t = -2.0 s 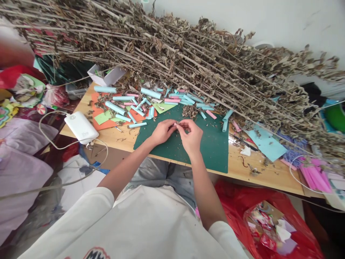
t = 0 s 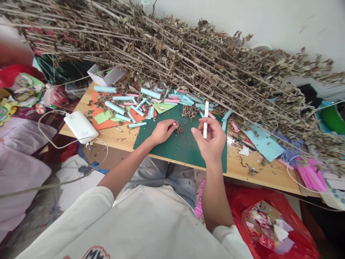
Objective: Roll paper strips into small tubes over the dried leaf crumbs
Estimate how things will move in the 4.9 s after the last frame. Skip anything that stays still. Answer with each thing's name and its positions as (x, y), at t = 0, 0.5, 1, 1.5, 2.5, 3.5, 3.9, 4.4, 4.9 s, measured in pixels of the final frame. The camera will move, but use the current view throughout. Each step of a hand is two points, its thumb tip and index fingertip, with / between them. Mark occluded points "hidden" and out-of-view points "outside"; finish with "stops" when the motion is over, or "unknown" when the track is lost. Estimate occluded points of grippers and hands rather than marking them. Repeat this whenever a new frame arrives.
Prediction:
thin white rod: (206, 119) (201, 117) (186, 116) (181, 116) (182, 115) (217, 117) (202, 121) (192, 121) (192, 121)
right hand: (196, 128)/(198, 122) (218, 106)/(200, 118) (210, 104)/(191, 119) (198, 98)/(187, 118) (200, 95)/(189, 117) (222, 108)/(213, 115) (198, 122)/(199, 122) (181, 131)/(178, 131) (184, 127)/(182, 127)

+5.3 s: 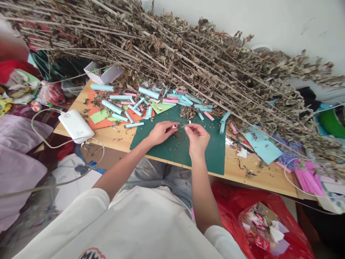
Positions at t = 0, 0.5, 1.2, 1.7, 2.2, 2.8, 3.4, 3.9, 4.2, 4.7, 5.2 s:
left hand: (177, 130)/(179, 125) (175, 129)/(177, 129) (175, 129)/(177, 129) (175, 127)/(176, 126) (177, 131)/(178, 131) (178, 131)/(176, 132) (176, 130)/(178, 130) (173, 131)/(176, 132) stops
right hand: (186, 126)/(187, 126) (176, 128)/(177, 119) (176, 128)/(176, 126) (178, 135)/(177, 132) (183, 131)/(181, 130) (181, 127)/(177, 127) (175, 129)/(179, 125) (172, 130)/(173, 126) (174, 126)/(175, 126) (176, 130)/(173, 130) (175, 129)/(172, 129)

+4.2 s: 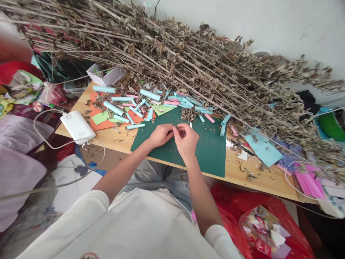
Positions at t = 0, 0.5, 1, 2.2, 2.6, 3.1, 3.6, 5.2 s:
thin white rod: (191, 126) (191, 126) (191, 126) (188, 124) (189, 125) (186, 126) (194, 119) hidden
right hand: (175, 128)/(176, 128) (177, 132)/(174, 132) (176, 131)/(173, 131) (186, 125)/(185, 126) (187, 125)/(186, 126) (183, 126)/(181, 127) (191, 118)/(188, 121) unknown

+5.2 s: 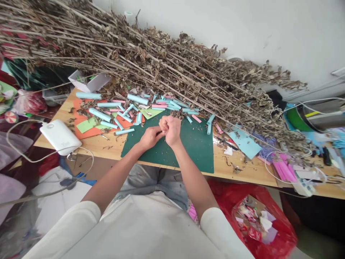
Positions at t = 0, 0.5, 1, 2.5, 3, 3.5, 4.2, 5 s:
thin white rod: hidden (163, 120) (171, 117) (152, 121) (148, 121) (176, 133) (187, 138) (187, 138)

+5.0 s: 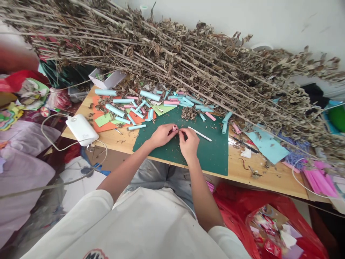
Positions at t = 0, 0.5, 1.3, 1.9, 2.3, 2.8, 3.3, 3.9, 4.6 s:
right hand: (181, 132)/(178, 130) (186, 129)/(183, 129) (177, 129)/(179, 128) (179, 131)/(177, 132) (175, 132)/(181, 124) (177, 134)/(176, 132) (178, 130)/(178, 130) (178, 130)/(180, 128) (178, 133)/(175, 131)

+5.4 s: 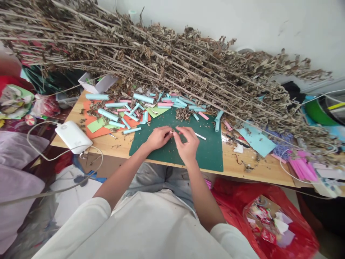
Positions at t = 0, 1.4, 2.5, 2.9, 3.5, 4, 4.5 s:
thin white rod: (198, 135) (180, 124) (184, 125) (180, 130) (182, 126) (175, 126) hidden
right hand: (178, 131)/(176, 127) (191, 112)/(186, 129) (200, 108)/(191, 127) (197, 119)/(187, 134) (199, 112)/(188, 130) (181, 110)/(180, 127) unknown

